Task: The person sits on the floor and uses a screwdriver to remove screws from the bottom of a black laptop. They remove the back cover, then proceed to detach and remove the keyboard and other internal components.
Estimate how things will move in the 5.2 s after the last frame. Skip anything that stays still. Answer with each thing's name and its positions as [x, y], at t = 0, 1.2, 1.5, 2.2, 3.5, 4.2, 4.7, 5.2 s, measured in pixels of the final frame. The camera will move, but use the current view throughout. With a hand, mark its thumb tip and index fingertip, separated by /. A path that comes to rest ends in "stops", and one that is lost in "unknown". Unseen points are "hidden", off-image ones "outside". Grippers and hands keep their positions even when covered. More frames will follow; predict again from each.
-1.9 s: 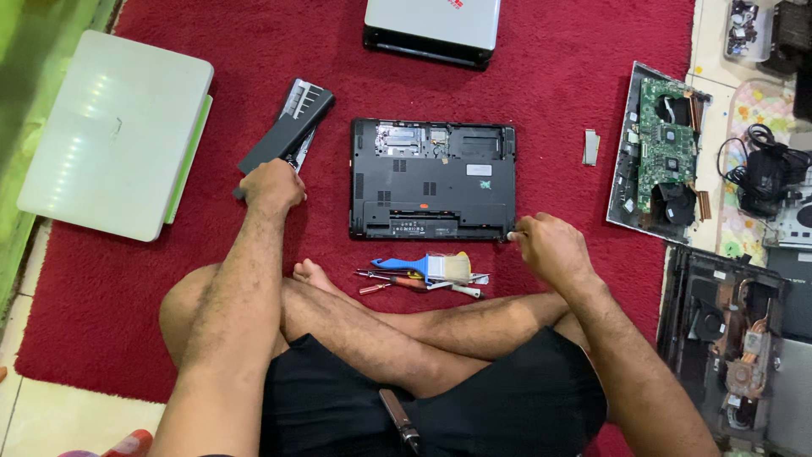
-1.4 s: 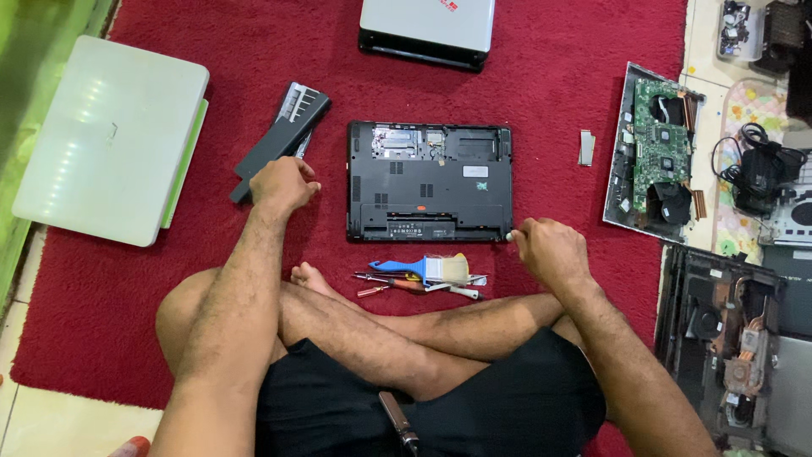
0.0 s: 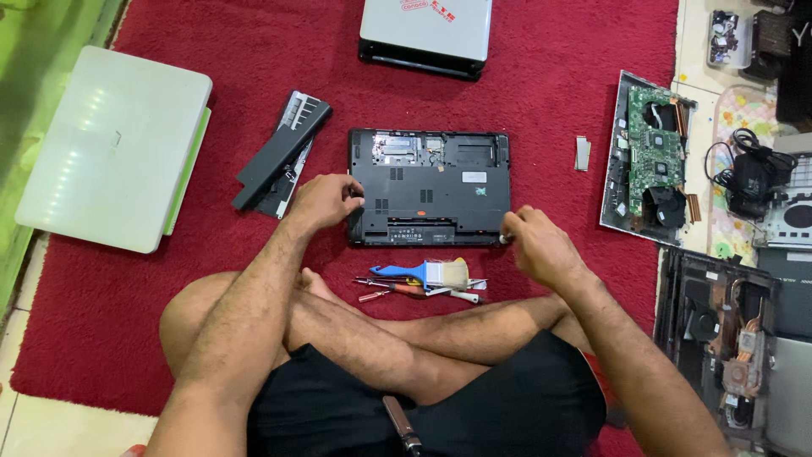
silver screwdriver with taped handle: [506, 236] [510, 236] [502, 233] [466, 220] [525, 235] stops
left hand: [360, 203]/[363, 193] [372, 205]/[377, 196] [398, 218]/[405, 213] [405, 224]/[408, 218] [339, 193]/[335, 189] [358, 204]/[354, 199] [363, 203]/[361, 197] [363, 203]/[363, 198]
right hand: [516, 242]/[508, 235] [512, 246]/[513, 236] [502, 240]/[501, 227] [472, 220]/[474, 213] [535, 239]/[534, 237] [526, 246]/[530, 226] [530, 235]/[533, 225] [536, 229]/[542, 229]

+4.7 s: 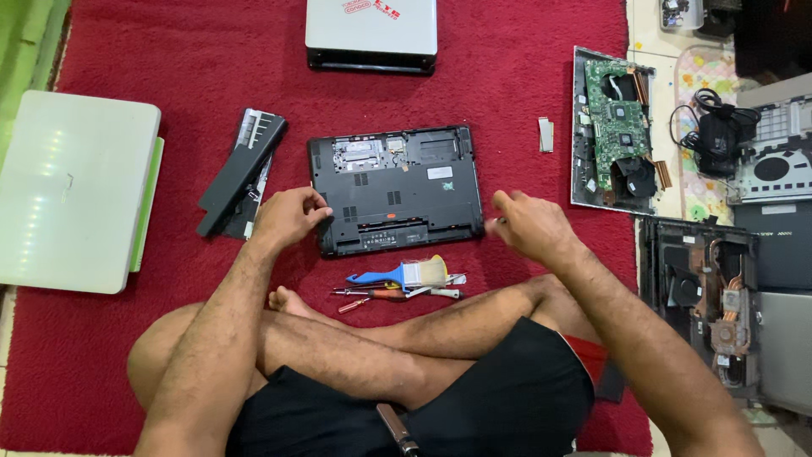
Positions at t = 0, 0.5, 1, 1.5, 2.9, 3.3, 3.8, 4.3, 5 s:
silver screwdriver with taped handle: [497, 222] [493, 223] [499, 223] [461, 228] [489, 220] [491, 221] [495, 218] [486, 236] [492, 235]
left hand: [328, 214]/[325, 209] [327, 215]/[327, 210] [331, 215]/[330, 210] [394, 240]/[399, 231] [257, 222]/[256, 227] [277, 211]/[273, 215] [348, 252]/[308, 199] [337, 265]/[305, 204] [332, 225]/[311, 191]
right hand: [497, 225]/[499, 214] [503, 219]/[509, 218] [505, 225]/[507, 220] [467, 231]/[464, 222] [498, 226]/[489, 218] [503, 223]/[497, 220] [506, 220]/[495, 207] [497, 240]/[488, 231] [497, 242]/[494, 233]

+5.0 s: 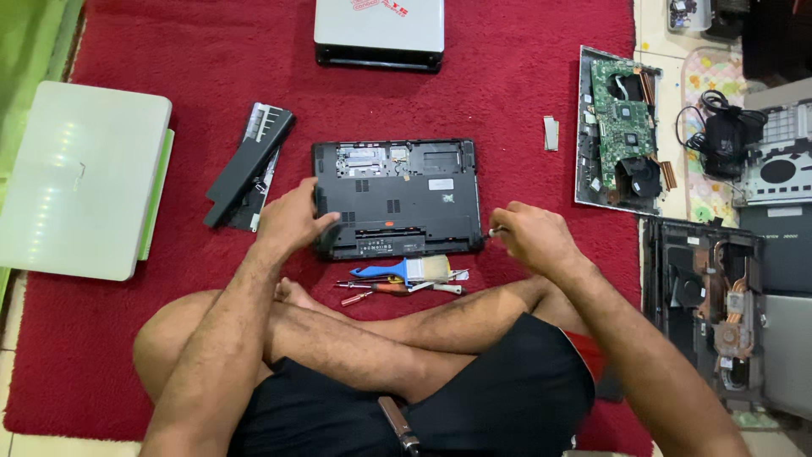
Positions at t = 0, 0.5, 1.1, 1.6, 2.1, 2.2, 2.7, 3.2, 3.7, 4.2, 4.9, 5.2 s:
silver screwdriver with taped handle: [495, 231] [424, 215] [420, 193] [422, 197] [425, 189] [424, 192] [416, 196] stops
left hand: [336, 219]/[316, 185] [381, 225]/[387, 214] [322, 194]/[322, 199] [259, 214]/[253, 213] [282, 206]/[278, 206] [299, 206]/[295, 202] [321, 198]/[317, 198] [328, 199]/[327, 200] [337, 202]/[336, 203] [339, 205]/[337, 204] stops
right hand: [500, 238]/[497, 230] [435, 217]/[431, 205] [423, 192]/[427, 190] [429, 198]/[430, 199] [428, 187]/[440, 189] [427, 189]/[441, 192] [421, 195]/[436, 202] [424, 201]/[410, 187] [413, 201]/[417, 183] [422, 191]/[416, 189] stops

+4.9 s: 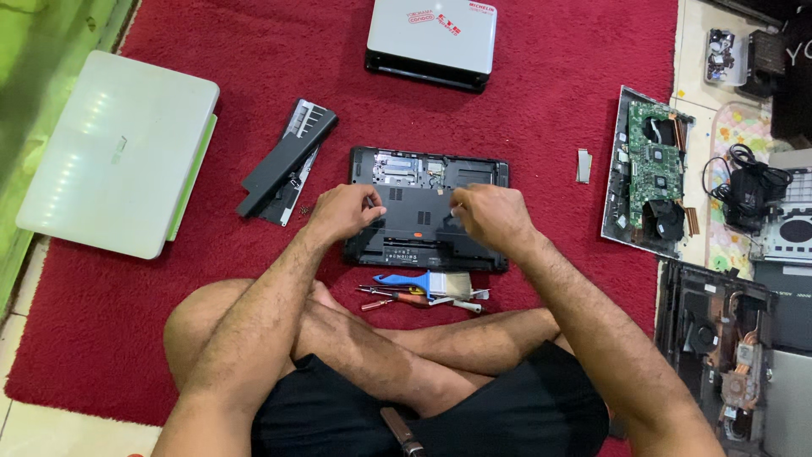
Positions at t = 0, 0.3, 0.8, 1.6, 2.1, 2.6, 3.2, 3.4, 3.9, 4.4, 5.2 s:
silver screwdriver with taped handle: [454, 211] [454, 209] [454, 210] [538, 201] [540, 224] [541, 223] [540, 233] stops
orange-handled screwdriver: [405, 297] [405, 297] [405, 297] [405, 297] [405, 297] [405, 297] [405, 297] [405, 297] [406, 291] [493, 245] [468, 254]
left hand: [380, 212]/[378, 210] [381, 213]/[379, 211] [385, 213]/[386, 209] [312, 193]/[310, 194] [310, 206]/[311, 209] [373, 217]/[369, 217] [374, 218]/[368, 217] [374, 220]/[367, 219] [382, 215]/[378, 215] [385, 220]/[383, 217] [386, 222]/[385, 218]
right hand: [458, 213]/[459, 209] [459, 211]/[454, 206] [461, 215]/[457, 209] [541, 213]/[549, 209] [529, 237]/[540, 222] [536, 240]/[537, 230] [477, 251]/[475, 247] [425, 307]/[426, 300] [409, 300]/[412, 287] [497, 245]/[498, 238] [471, 253]/[478, 258]

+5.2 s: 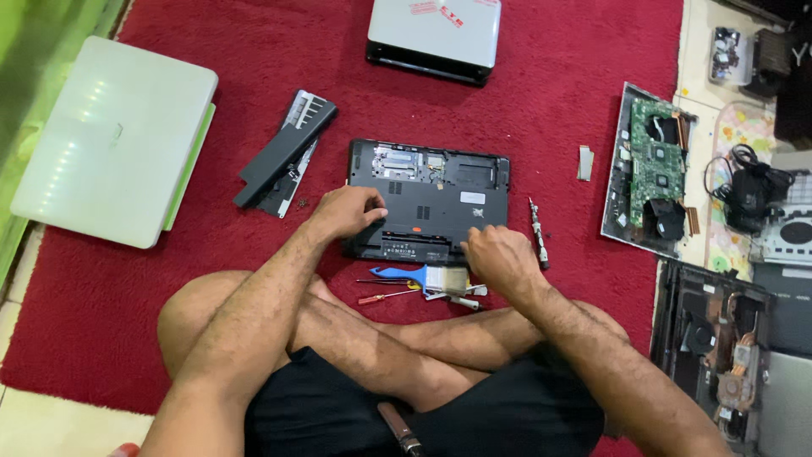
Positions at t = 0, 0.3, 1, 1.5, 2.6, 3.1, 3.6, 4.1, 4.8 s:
left hand: [383, 213]/[382, 209] [399, 224]/[401, 220] [420, 253]/[420, 248] [414, 244]/[414, 240] [414, 241]/[413, 239] [409, 226]/[411, 222] [402, 220]/[405, 214] [397, 216]/[401, 210] [395, 211]/[399, 205]

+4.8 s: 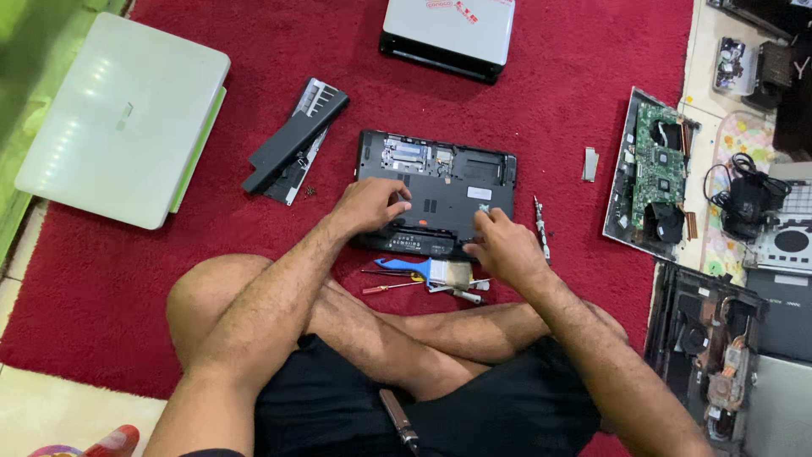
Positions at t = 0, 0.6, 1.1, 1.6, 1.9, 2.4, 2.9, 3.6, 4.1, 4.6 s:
orange-handled screwdriver: [476, 239] [476, 237] [462, 220] [396, 206] [368, 218] [378, 221] hidden hidden hidden hidden
left hand: [405, 205]/[408, 199] [398, 196]/[402, 189] [398, 224]/[404, 208] [328, 162]/[325, 170] [320, 165]/[310, 175] [307, 179]/[306, 178] [310, 186]/[307, 180] [349, 189]/[350, 193] [344, 219]/[346, 216] [361, 227]/[367, 218]
right hand: [469, 250]/[479, 232] [485, 242]/[485, 235] [466, 222]/[461, 211] [394, 204]/[396, 198] [366, 219]/[372, 216] [378, 219]/[385, 217] [380, 222]/[383, 221] [370, 227]/[373, 230] [366, 225]/[354, 214] [379, 238]/[360, 217]

